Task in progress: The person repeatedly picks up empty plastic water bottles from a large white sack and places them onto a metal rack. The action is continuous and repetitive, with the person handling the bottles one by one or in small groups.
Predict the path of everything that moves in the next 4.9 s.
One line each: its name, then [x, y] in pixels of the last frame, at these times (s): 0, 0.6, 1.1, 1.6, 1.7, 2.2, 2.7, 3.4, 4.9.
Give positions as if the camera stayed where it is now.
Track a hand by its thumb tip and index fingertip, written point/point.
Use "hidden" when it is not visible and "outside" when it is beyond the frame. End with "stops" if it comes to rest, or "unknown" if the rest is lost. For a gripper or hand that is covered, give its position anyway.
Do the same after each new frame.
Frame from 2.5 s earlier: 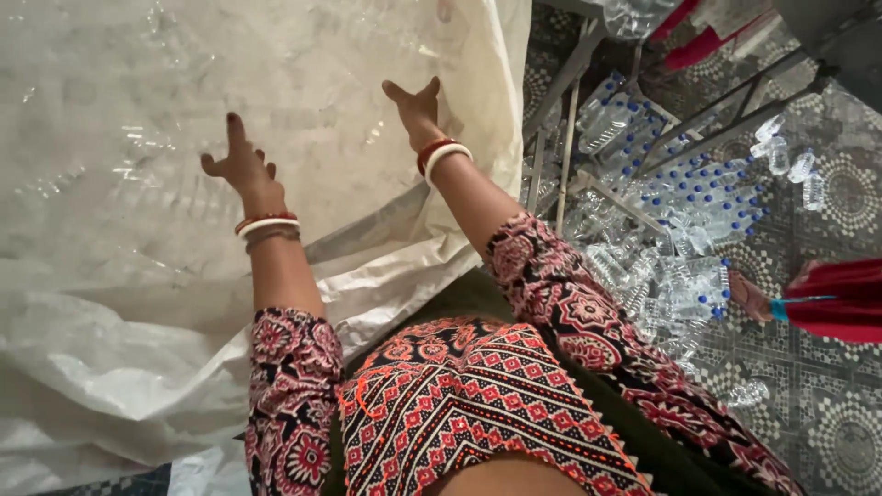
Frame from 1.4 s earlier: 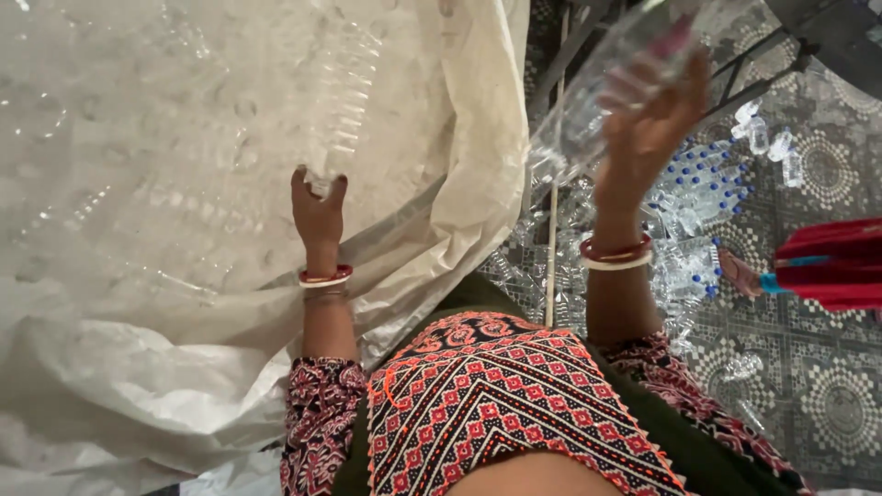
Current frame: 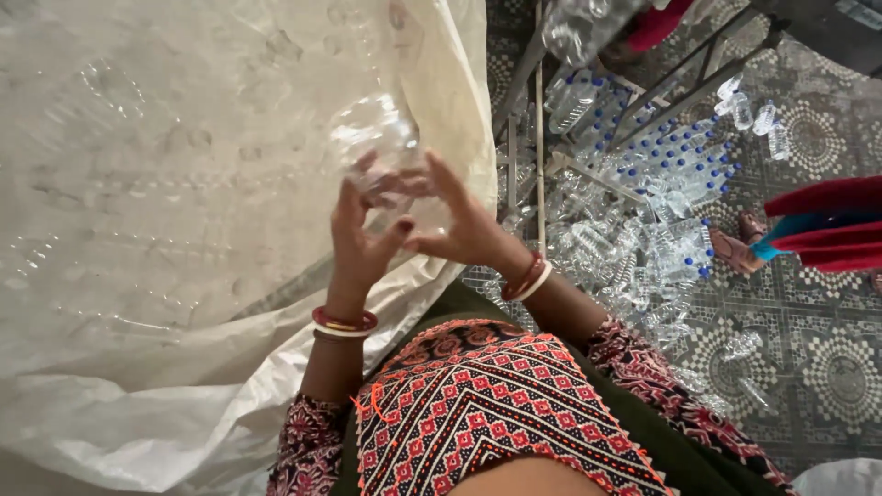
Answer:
clear empty plastic bottle: [386, 158] [430, 163] [639, 68] hidden hidden hidden hidden hidden hidden
clear empty plastic bottle: hidden hidden hidden hidden hidden [349, 159] [350, 160] [361, 151] [442, 169]
clear empty plastic bottle: hidden hidden hidden hidden hidden hidden [205, 195] [202, 181] [406, 235]
left hand: [410, 213]/[367, 154] [442, 233]/[404, 154] [270, 208]/[195, 183] [161, 221]/[61, 242] [166, 212]/[68, 239] [170, 222]/[127, 230] [217, 207]/[166, 191] [136, 145]/[167, 143] [417, 264]/[392, 217]
right hand: [410, 245]/[421, 158] [475, 228]/[467, 186] [615, 93]/[688, 67] [367, 161]/[387, 91] [360, 178]/[384, 105] [354, 202]/[367, 121] [356, 200]/[374, 123] [360, 201]/[375, 127] [510, 200]/[484, 170]

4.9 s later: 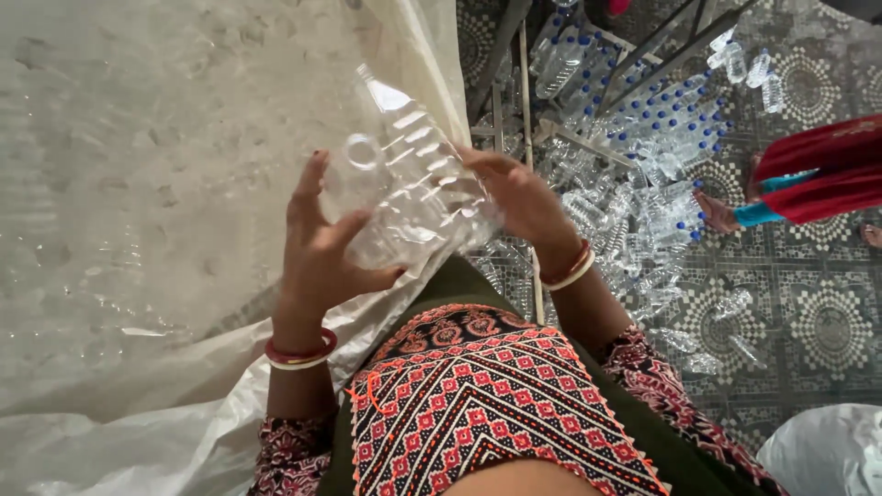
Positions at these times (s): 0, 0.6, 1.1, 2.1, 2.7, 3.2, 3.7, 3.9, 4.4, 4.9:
clear empty plastic bottle: [420, 158] [637, 91] [589, 11] hidden hidden hidden hidden hidden hidden hidden
clear empty plastic bottle: [386, 231] [375, 223] [378, 223] [431, 249] [577, 69] hidden hidden hidden hidden hidden
clear empty plastic bottle: [353, 179] [325, 194] [328, 196] hidden [247, 225] [266, 217] [480, 106] [617, 58] hidden hidden
left hand: [400, 261]/[369, 214] [384, 261]/[346, 227] [385, 263]/[352, 221] [358, 243]/[323, 215] [286, 243]/[273, 228] [299, 242]/[289, 226] [337, 232]/[316, 202] [252, 243]/[200, 224] [274, 258]/[226, 253] [282, 256]/[231, 251]
right hand: [494, 189]/[466, 157] [551, 182]/[652, 144] [552, 6]/outside [485, 281]/[454, 241] [520, 114]/[613, 74] [484, 63]/[557, 40] [440, 198]/[468, 140] [553, 99]/[667, 58] outside [341, 184]/[310, 125]

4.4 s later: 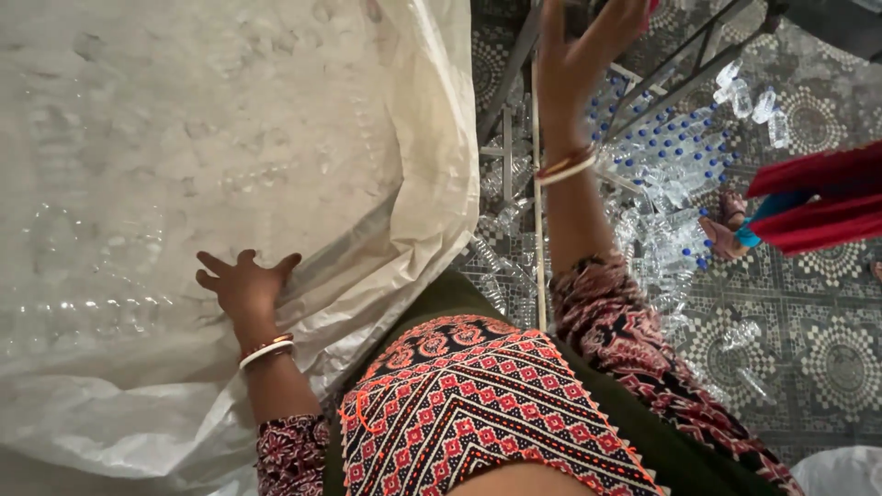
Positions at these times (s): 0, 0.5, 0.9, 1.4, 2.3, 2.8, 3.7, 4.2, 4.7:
clear empty plastic bottle: hidden hidden hidden hidden [342, 189] [555, 104] [704, 53] hidden hidden
left hand: [297, 260]/[252, 253] [304, 259]/[256, 252] [294, 253]/[261, 252] [288, 236]/[244, 226] [288, 243]/[245, 239] [304, 240]/[262, 222] [314, 244]/[261, 237] [314, 246]/[284, 236] [325, 236]/[280, 207]
right hand: [550, 2]/outside [365, 191]/[341, 134] [365, 159]/[388, 86] [414, 195]/[378, 200] [351, 238]/[369, 176] [496, 153]/[591, 83] [658, 55]/[775, 41] [351, 210]/[364, 159] [505, 157]/[613, 129]

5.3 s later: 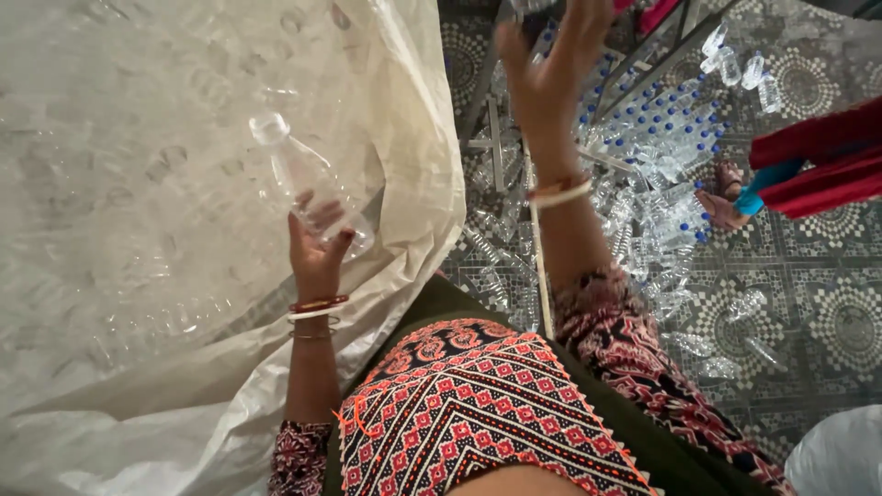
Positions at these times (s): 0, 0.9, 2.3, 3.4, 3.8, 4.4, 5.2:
clear empty plastic bottle: [311, 186] [546, 6] hidden hidden hidden hidden hidden
clear empty plastic bottle: hidden hidden hidden [371, 167] [633, 76] [535, 2] hidden
clear empty plastic bottle: hidden hidden hidden hidden [285, 171] [315, 170] [465, 169]
clear empty plastic bottle: hidden hidden hidden [265, 191] [273, 224] [262, 261] [256, 243]
left hand: [351, 232]/[311, 195] [237, 244]/[161, 239] [273, 228]/[254, 224] [325, 227]/[320, 211] [326, 237]/[262, 191] [370, 260]/[306, 181] [336, 282]/[341, 214]
right hand: [503, 32]/outside outside [344, 234]/[322, 209] [402, 224]/[411, 154] [547, 131]/[686, 89] [464, 128]/[478, 102] [470, 174]/[521, 103]

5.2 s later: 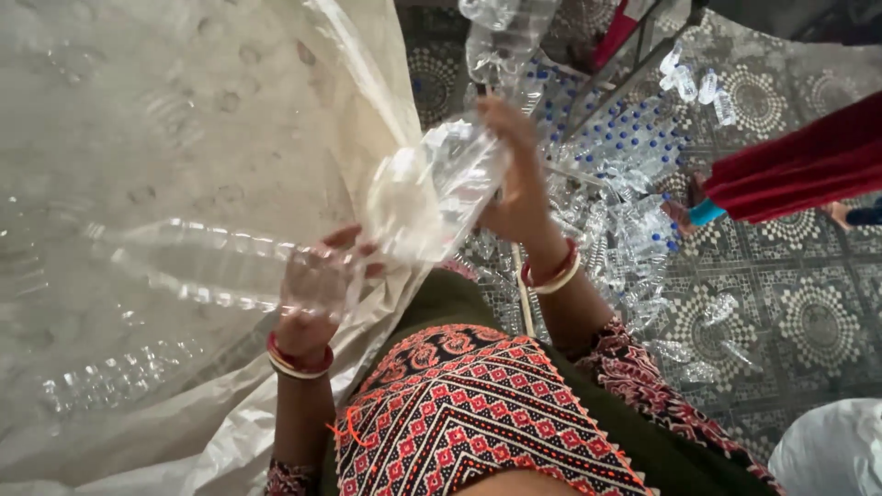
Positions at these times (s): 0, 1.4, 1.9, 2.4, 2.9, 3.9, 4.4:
clear empty plastic bottle: [232, 267] [320, 223] [473, 103] [555, 31] hidden hidden hidden
left hand: [314, 302]/[317, 234] [390, 295]/[381, 258] [388, 279]/[331, 218] [131, 358]/[23, 381] [170, 331]/[64, 378] [277, 300]/[231, 287] [271, 293]/[264, 288]
right hand: [441, 191]/[483, 121] [483, 15]/outside [443, 169]/[483, 100] [518, 51]/[621, 18] [423, 10]/outside [231, 184]/[235, 108] [212, 220]/[225, 152]

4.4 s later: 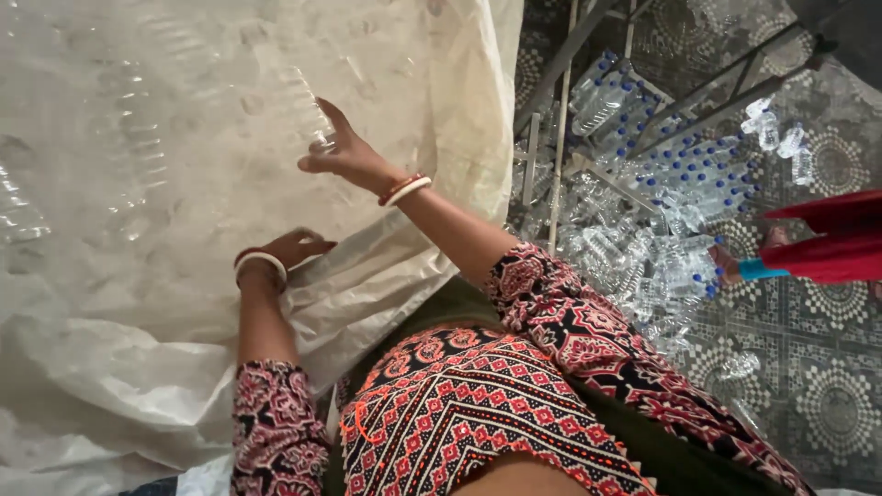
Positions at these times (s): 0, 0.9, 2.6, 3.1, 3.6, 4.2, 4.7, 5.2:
clear empty plastic bottle: [303, 113] [646, 58] hidden hidden hidden hidden hidden hidden
clear empty plastic bottle: hidden [223, 123] [418, 167] [439, 166] [435, 218] [482, 163] [635, 37] hidden
clear empty plastic bottle: hidden hidden [203, 181] [203, 181] [203, 181] [203, 181] [173, 207] [355, 153]
left hand: [330, 248]/[322, 241] [323, 209]/[265, 172] [451, 217]/[443, 187] [452, 224]/[443, 184] [198, 232]/[124, 226] [215, 212]/[162, 234] [226, 221]/[184, 228] [358, 235]/[320, 193]
right hand: [303, 164]/[323, 103] [588, 75]/[711, 51] outside [450, 227]/[460, 161] [441, 261]/[452, 206] [466, 213]/[491, 155] [593, 50]/[708, 7] unknown

